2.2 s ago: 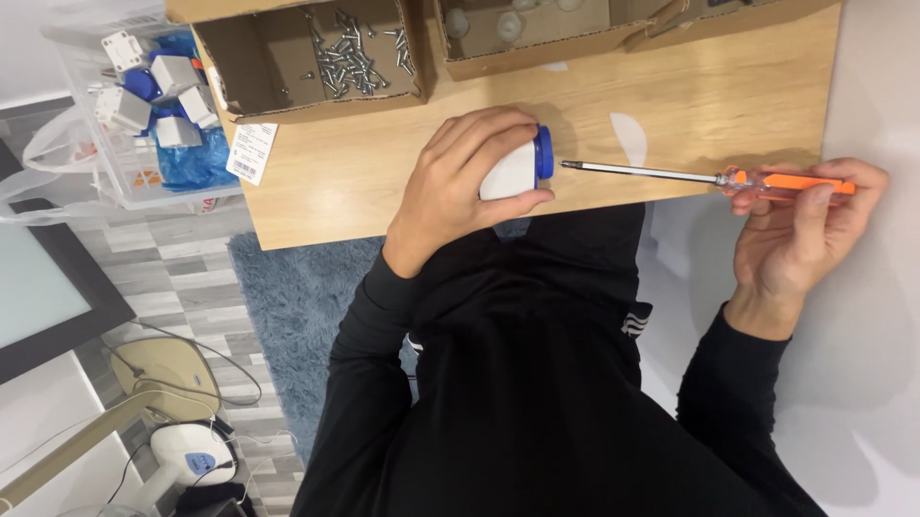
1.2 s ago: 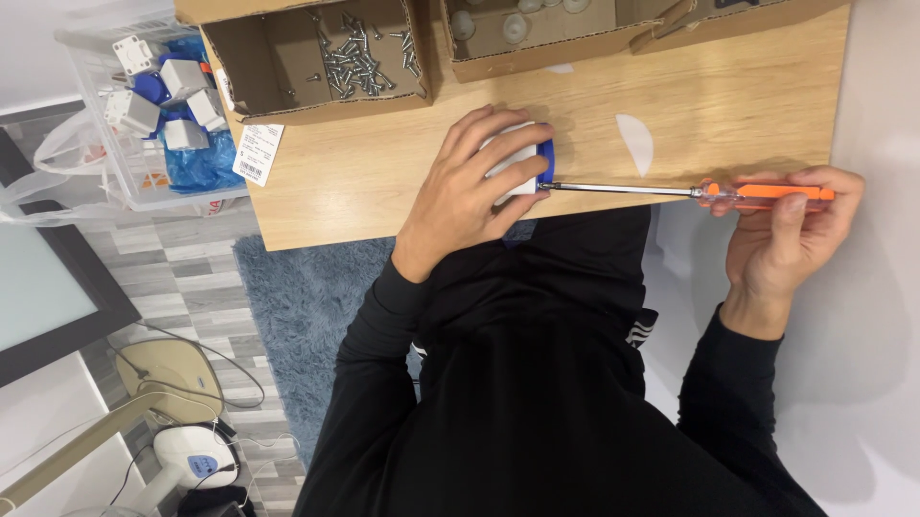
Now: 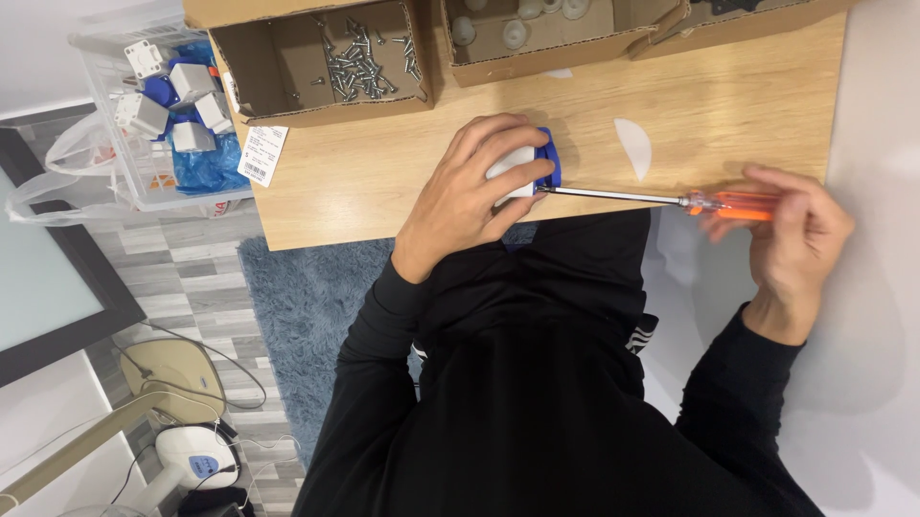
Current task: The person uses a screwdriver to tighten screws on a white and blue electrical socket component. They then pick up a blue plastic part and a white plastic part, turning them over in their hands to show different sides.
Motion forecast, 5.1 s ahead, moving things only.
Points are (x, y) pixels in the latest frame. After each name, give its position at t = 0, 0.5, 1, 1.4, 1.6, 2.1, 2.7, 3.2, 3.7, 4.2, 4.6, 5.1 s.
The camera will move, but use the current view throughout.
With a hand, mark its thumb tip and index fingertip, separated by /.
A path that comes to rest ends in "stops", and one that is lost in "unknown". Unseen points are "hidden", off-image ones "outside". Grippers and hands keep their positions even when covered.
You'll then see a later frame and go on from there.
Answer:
right hand: (790, 194)/(746, 175) (733, 219)/(758, 196) (742, 211)/(763, 189) (751, 193)/(742, 193) (741, 209)/(760, 198) (745, 198)/(758, 189) (739, 204)/(751, 192) (743, 196)/(738, 189) (750, 186)/(730, 186) (718, 221)/(737, 179) (726, 214)/(754, 200) (736, 207)/(746, 197)

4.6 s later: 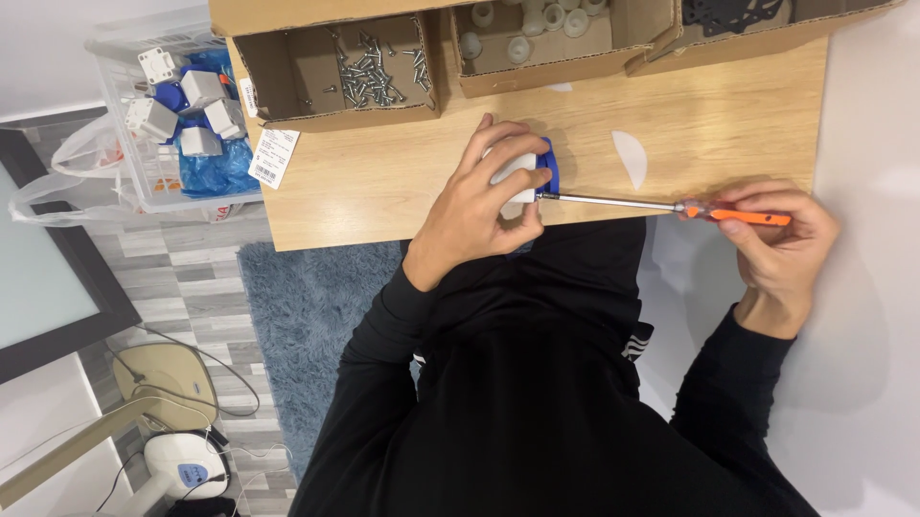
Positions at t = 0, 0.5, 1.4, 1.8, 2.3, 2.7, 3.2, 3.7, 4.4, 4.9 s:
orange-handled screwdriver: (676, 208) (674, 211) (688, 207) (695, 206) (704, 155) (680, 134) (650, 108) (657, 89) (649, 82) (649, 82)
blue flip-lid socket with black back: (549, 167) (551, 168) (550, 167) (546, 164) (546, 178) (546, 178) (559, 196) (564, 206) (590, 279) (491, 272)
white square socket housing: (513, 171) (515, 171) (515, 171) (514, 176) (510, 178) (510, 178) (524, 196) (557, 212) (535, 185) (535, 185)
small silver screw: (543, 195) (543, 195) (548, 195) (548, 193) (400, 103) hidden hidden hidden hidden hidden
thin black rubber gasket: hidden hidden hidden hidden hidden hidden hidden hidden (612, 274) (811, 123)
left hand: (537, 200)/(544, 184) (537, 197)/(544, 187) (542, 194)/(545, 186) (550, 193)/(548, 189) (397, 107)/(383, 108) (532, 203)/(513, 158) (573, 234)/(578, 168) (581, 249)/(593, 184) (609, 341)/(607, 301) (522, 301)/(467, 264)
right hand: (719, 221)/(745, 208) (728, 215)/(738, 206) (733, 225)/(756, 220) (745, 230)/(771, 231) (753, 191)/(778, 197) (721, 173)/(743, 153) (696, 157)/(717, 135) (709, 164)/(730, 140) (612, 225)/(611, 224) (857, 121)/(870, 120)

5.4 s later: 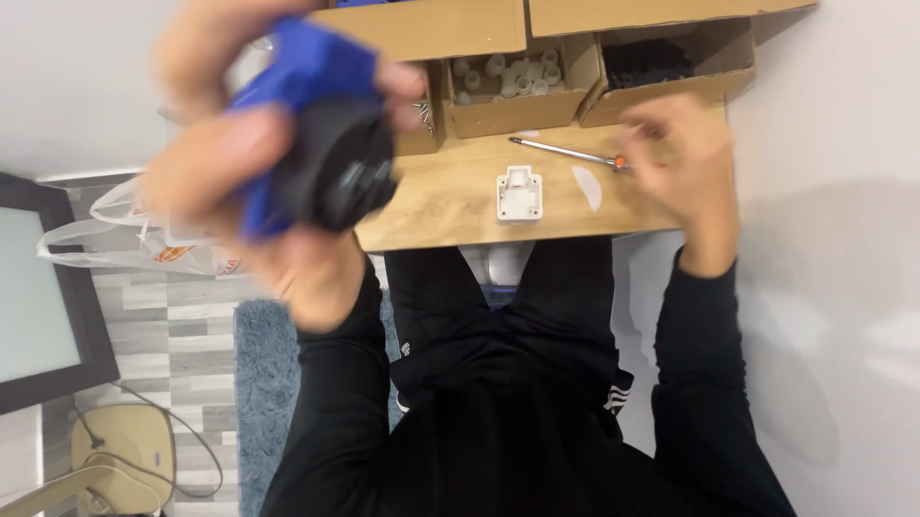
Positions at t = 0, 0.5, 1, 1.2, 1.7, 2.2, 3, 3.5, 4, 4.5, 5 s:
orange-handled screwdriver: (607, 161) (593, 150) (655, 156) (713, 79) (638, 24) (642, 11) (609, 41) outside (590, 43) outside (587, 14)
blue flip-lid socket with black back: (316, 136) (56, 387) (200, 32) outside outside outside outside outside outside outside outside
left hand: (321, 237)/(282, 135) outside (184, 44)/(20, 41) outside outside outside outside outside outside outside outside
right hand: (626, 126)/(627, 124) (568, 135)/(565, 132) (639, 145)/(635, 139) (682, 70)/(685, 41) outside outside outside outside (571, 8)/outside outside outside

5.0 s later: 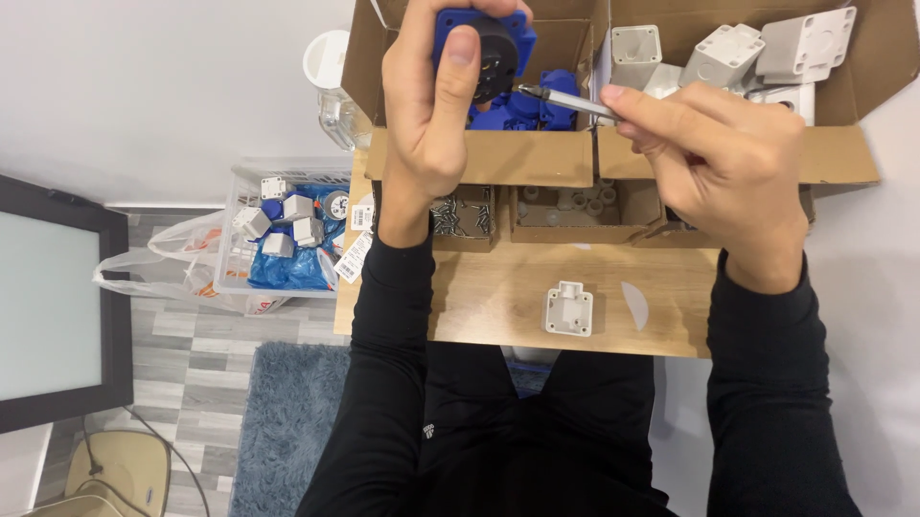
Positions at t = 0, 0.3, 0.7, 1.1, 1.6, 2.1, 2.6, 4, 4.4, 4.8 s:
orange-handled screwdriver: (632, 118) (635, 117) (675, 105) (672, 112) (635, 116) (635, 122) (644, 119) (657, 123) (729, 97) (746, 91)
blue flip-lid socket with black back: (486, 55) (502, 59) (518, 60) (519, 47) (526, 51) (503, 42) (495, 54) (512, 70) (438, 49) (422, 40)
left hand: (461, 35)/(506, 15) (480, 42)/(520, 20) (497, 24)/(541, 23) (489, 7)/(528, 19) (496, 14)/(540, 18) (488, 36)/(515, 10) (469, 27)/(507, 5) (492, 53)/(512, 23) (404, 48)/(422, 2) (443, 63)/outside
right hand: (631, 102)/(610, 97) (629, 101)/(610, 94) (664, 66)/(620, 72) (674, 76)/(610, 68) (618, 108)/(600, 90) (623, 118)/(602, 100) (622, 107)/(622, 96) (619, 111)/(628, 101) (699, 87)/(711, 69) (722, 79)/(742, 57)

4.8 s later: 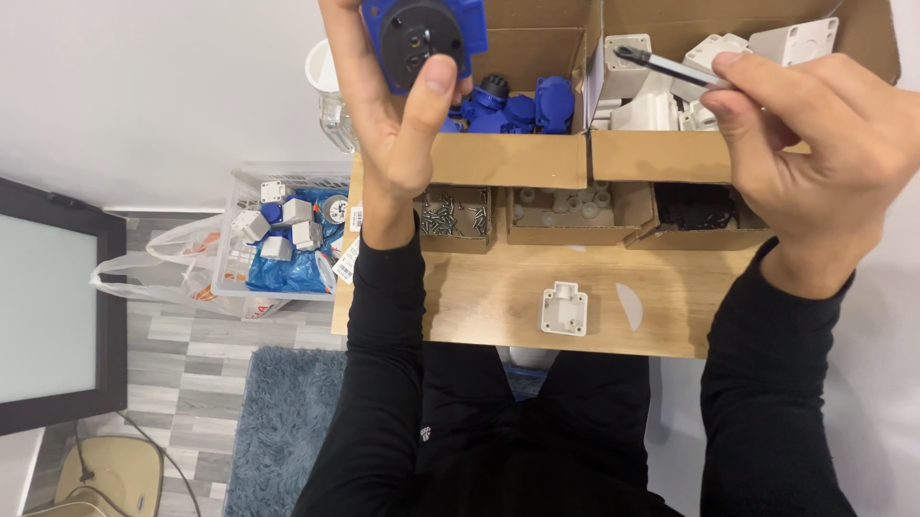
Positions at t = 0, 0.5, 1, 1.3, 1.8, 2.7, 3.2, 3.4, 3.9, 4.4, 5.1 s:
orange-handled screwdriver: (733, 89) (732, 94) (735, 92) (730, 94) (729, 99) (721, 109) (726, 169) (711, 174) (683, 167) (726, 159) (790, 81)
blue flip-lid socket with black back: (424, 39) (482, 51) (538, 66) (540, 61) (536, 61) (539, 66) (566, 75) (589, 83) (607, 100) (614, 116) (605, 119)
left hand: (443, 60)/outside (521, 93)/(479, 5) (548, 113)/(541, 12) (518, 87)/outside (495, 50)/outside (495, 44)/outside (531, 50)/(600, 5) (558, 60)/(624, 20) (589, 66)/(643, 40) (582, 64)/(648, 41) (566, 57)/(655, 49)
right hand: (710, 78)/(729, 57) (713, 80)/(732, 64) (712, 77)/(734, 65) (708, 73)/(725, 67) (698, 82)/(719, 72) (683, 94)/(709, 79) (626, 147)/(690, 85) (604, 161)/(667, 74) (602, 111)/(636, 68) (636, 168)/(690, 61) (739, 61)/(680, 70)

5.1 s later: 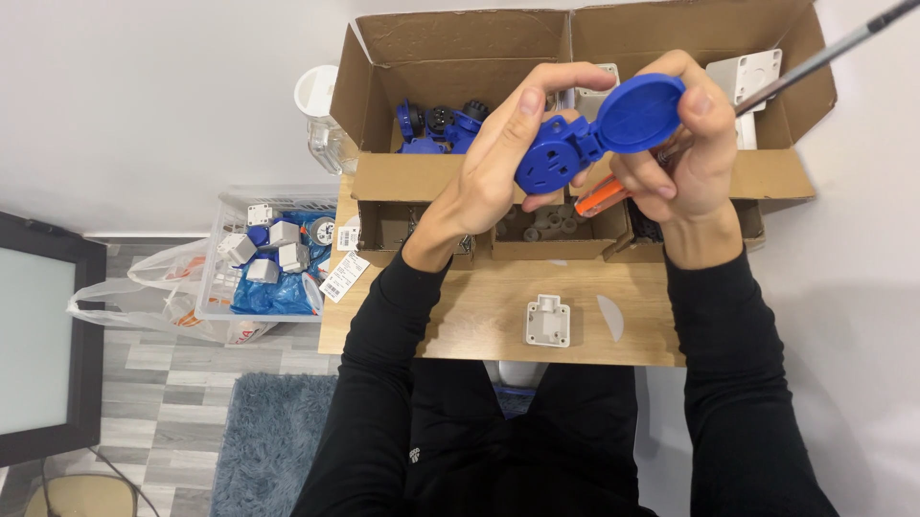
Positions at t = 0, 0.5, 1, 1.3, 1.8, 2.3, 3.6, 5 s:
orange-handled screwdriver: (736, 112) (631, 199) (631, 196) (631, 197) (630, 200) (629, 200) (662, 212) (677, 212)
blue flip-lid socket with black back: (575, 146) (561, 135) (560, 134) (561, 135) (562, 136) (562, 137) (570, 141) (592, 145)
left hand: (535, 93)/(615, 85) (532, 90)/(597, 73) (535, 101)/(601, 77) (537, 104)/(602, 78) (539, 109)/(603, 79) (542, 114)/(600, 78) (596, 177)/(581, 83) (569, 177)/(571, 128)
right hand: (691, 95)/(641, 102) (552, 164)/(602, 107) (545, 156)/(601, 112) (546, 159)/(601, 114) (548, 166)/(600, 119) (548, 165)/(599, 122) (606, 152)/(622, 111) (626, 171)/(645, 118)

